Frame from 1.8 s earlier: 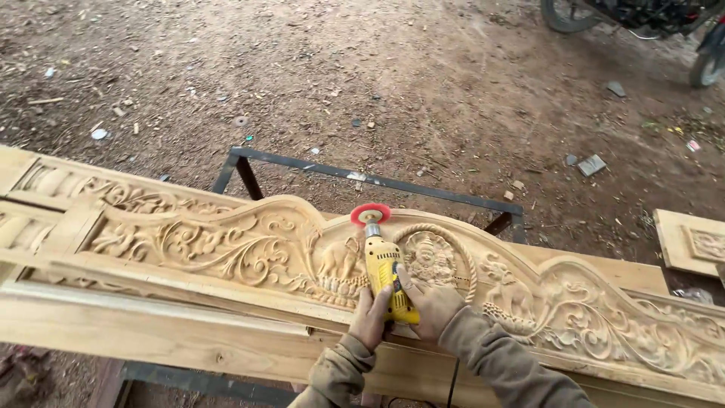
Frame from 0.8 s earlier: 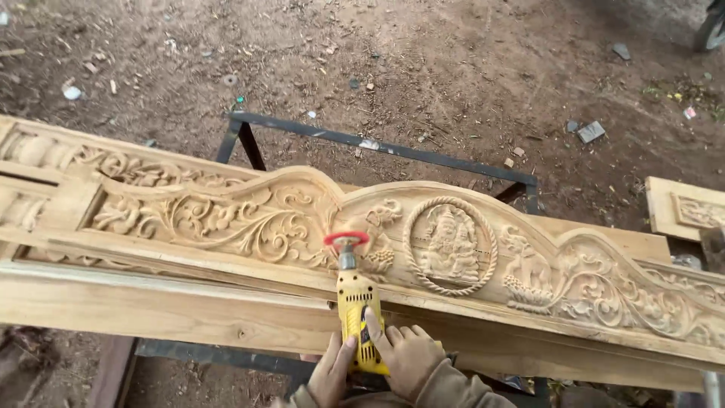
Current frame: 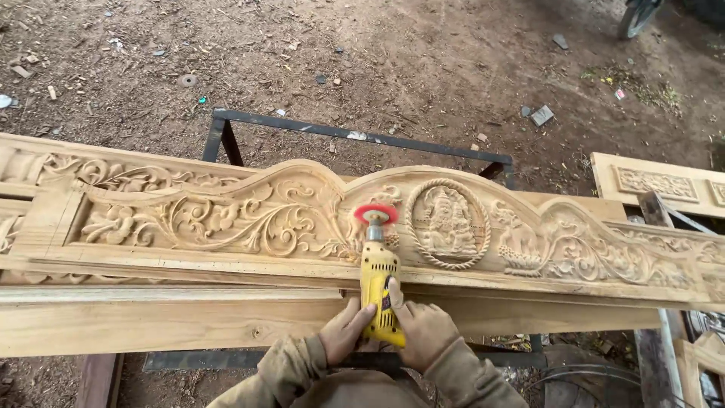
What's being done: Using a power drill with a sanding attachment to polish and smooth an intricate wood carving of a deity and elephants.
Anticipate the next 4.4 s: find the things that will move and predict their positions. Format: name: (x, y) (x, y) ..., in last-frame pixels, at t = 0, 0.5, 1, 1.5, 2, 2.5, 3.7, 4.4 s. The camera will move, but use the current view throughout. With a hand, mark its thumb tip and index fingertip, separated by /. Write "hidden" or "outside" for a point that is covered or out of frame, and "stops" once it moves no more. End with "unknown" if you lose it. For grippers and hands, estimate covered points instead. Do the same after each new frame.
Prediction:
yellow power drill with red sanding wheel: (379, 277) (399, 269) (403, 287) (357, 292) (337, 302) (325, 316) (258, 247) (261, 221)
left hand: (369, 312)/(369, 319) (385, 310)/(393, 296) (391, 329)/(395, 320) (338, 342)/(347, 321) (320, 334)/(323, 322) (318, 349)/(326, 335) (265, 263)/(274, 266) (260, 231)/(270, 240)
right hand: (397, 343)/(398, 279) (409, 335)/(417, 272) (410, 356)/(424, 294) (367, 361)/(369, 302) (309, 384)/(351, 301) (338, 381)/(332, 313) (256, 245)/(250, 222) (265, 217)/(262, 195)

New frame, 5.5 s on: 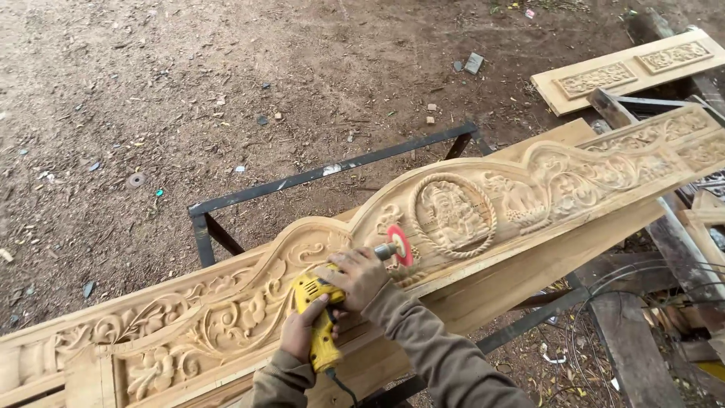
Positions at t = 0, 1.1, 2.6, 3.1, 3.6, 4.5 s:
yellow power drill with red sanding wheel: (323, 289) (351, 304) (411, 370) (428, 385) (426, 367) (403, 364)
left hand: (324, 297)/(334, 303) (349, 317)/(358, 326) unknown
right hand: (323, 294)/(317, 268) (351, 308)/(352, 282) (416, 381)/(394, 366) (440, 393)/(410, 381) (454, 377)/(428, 364) (429, 372)/(405, 356)

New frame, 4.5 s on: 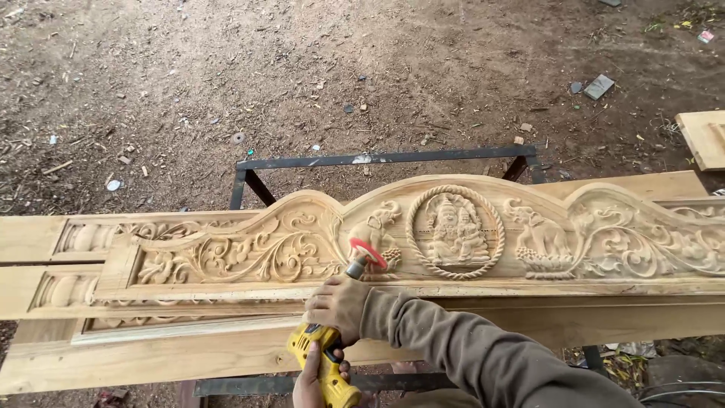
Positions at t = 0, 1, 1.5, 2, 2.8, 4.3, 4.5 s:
yellow power drill with red sanding wheel: (319, 332) (341, 309) (324, 304) (333, 270) (354, 266) (349, 333) (361, 325)
left hand: (311, 343)/(330, 338) (327, 318)/(345, 315) (311, 308)/(330, 306) (320, 274)/(337, 270) (342, 271)/(358, 267) (340, 342)/(360, 341) (348, 332)/(369, 337)
right hand: (327, 344)/(307, 318) (347, 318)/(335, 292) (330, 306)/(320, 282) (341, 276)/(326, 250) (359, 264)/(341, 245) (350, 341)/(338, 321) (362, 327)/(355, 309)

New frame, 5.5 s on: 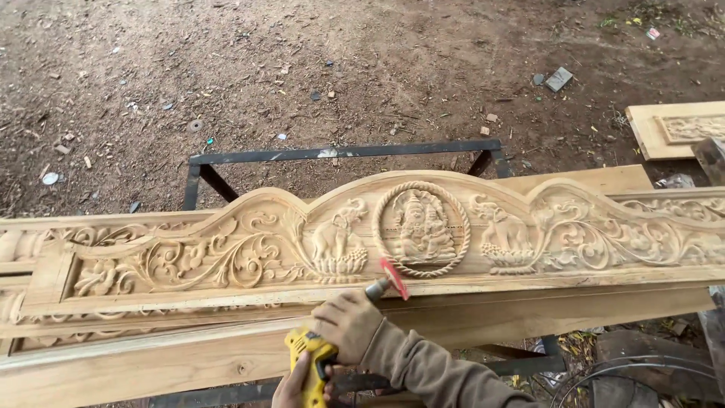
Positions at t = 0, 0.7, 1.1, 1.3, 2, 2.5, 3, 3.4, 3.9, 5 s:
yellow power drill with red sanding wheel: (317, 341) (348, 330) (308, 345) (295, 363) (275, 369) (254, 353) (205, 326) (186, 313) (166, 296) (187, 292)
left hand: (304, 349)/(325, 349) (336, 337)/(354, 345) (288, 356)/(312, 352) (275, 377)/(298, 368) (258, 385)/(280, 371) (235, 364)/(259, 359) (197, 328)/(220, 334) (184, 312)/(206, 320) (163, 296)/(188, 297) (201, 293)/(202, 294)
right hand: (321, 340)/(317, 321) (351, 334)/(342, 314) (312, 350)/(299, 330) (300, 367)/(285, 346) (287, 391)/(260, 366) (257, 375)/(239, 344) (199, 339)/(188, 317) (180, 319)/(169, 298) (160, 303)/(141, 277) (183, 296)/(157, 274)

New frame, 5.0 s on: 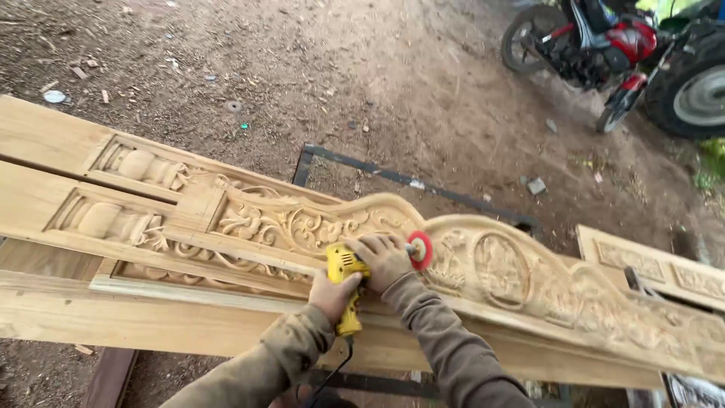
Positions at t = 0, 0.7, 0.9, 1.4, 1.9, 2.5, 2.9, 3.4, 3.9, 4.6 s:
yellow power drill with red sanding wheel: (351, 269) (325, 233) (341, 232) (374, 234) (333, 235) (324, 324) (402, 335) (455, 321) (442, 304) (387, 254)
left hand: (359, 273)/(348, 274) (329, 239)/(332, 241) (346, 234)/(348, 240) (374, 242)/(376, 249) (329, 239)/(335, 242) (304, 338)/(313, 338) (383, 362)/(368, 342) (419, 346)/(412, 341) (448, 303)/(442, 305) (375, 251)/(363, 266)
right hand: (355, 271)/(345, 244) (336, 233)/(321, 210) (349, 233)/(336, 211) (383, 236)/(378, 213) (342, 231)/(329, 212) (336, 325)/(327, 307) (400, 377)/(427, 347) (475, 344)/(445, 319) (426, 351)/(465, 312) (381, 294)/(406, 261)

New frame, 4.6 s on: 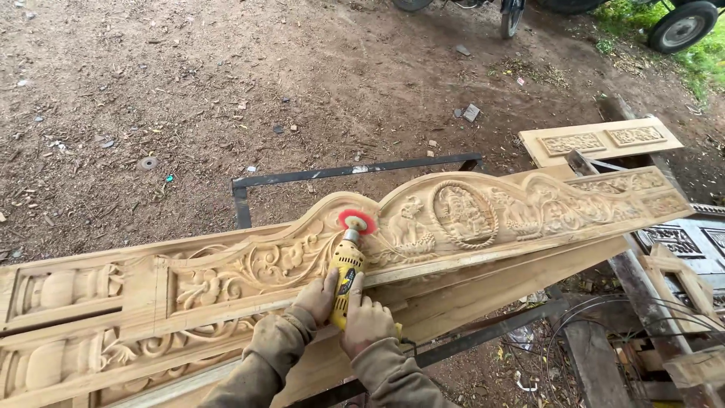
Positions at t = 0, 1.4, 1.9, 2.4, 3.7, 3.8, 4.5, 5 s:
yellow power drill with red sanding wheel: (346, 270) (331, 253) (330, 227) (331, 227) (330, 225) (323, 234) (352, 280) (322, 311)
left hand: (333, 271)/(329, 286) (320, 248)/(319, 266) (321, 221)/(315, 245) (320, 221)/(318, 247) (315, 220)/(310, 238) (307, 231)/(306, 242) (335, 280)/(335, 290) (295, 319)/(300, 310)
right hand: (354, 312)/(365, 272) (320, 301)/(348, 259) (312, 276)/(346, 228) (313, 278)/(349, 229) (323, 274)/(343, 226) (324, 272)/(336, 230) (351, 344)/(363, 282) (316, 379)/(326, 309)

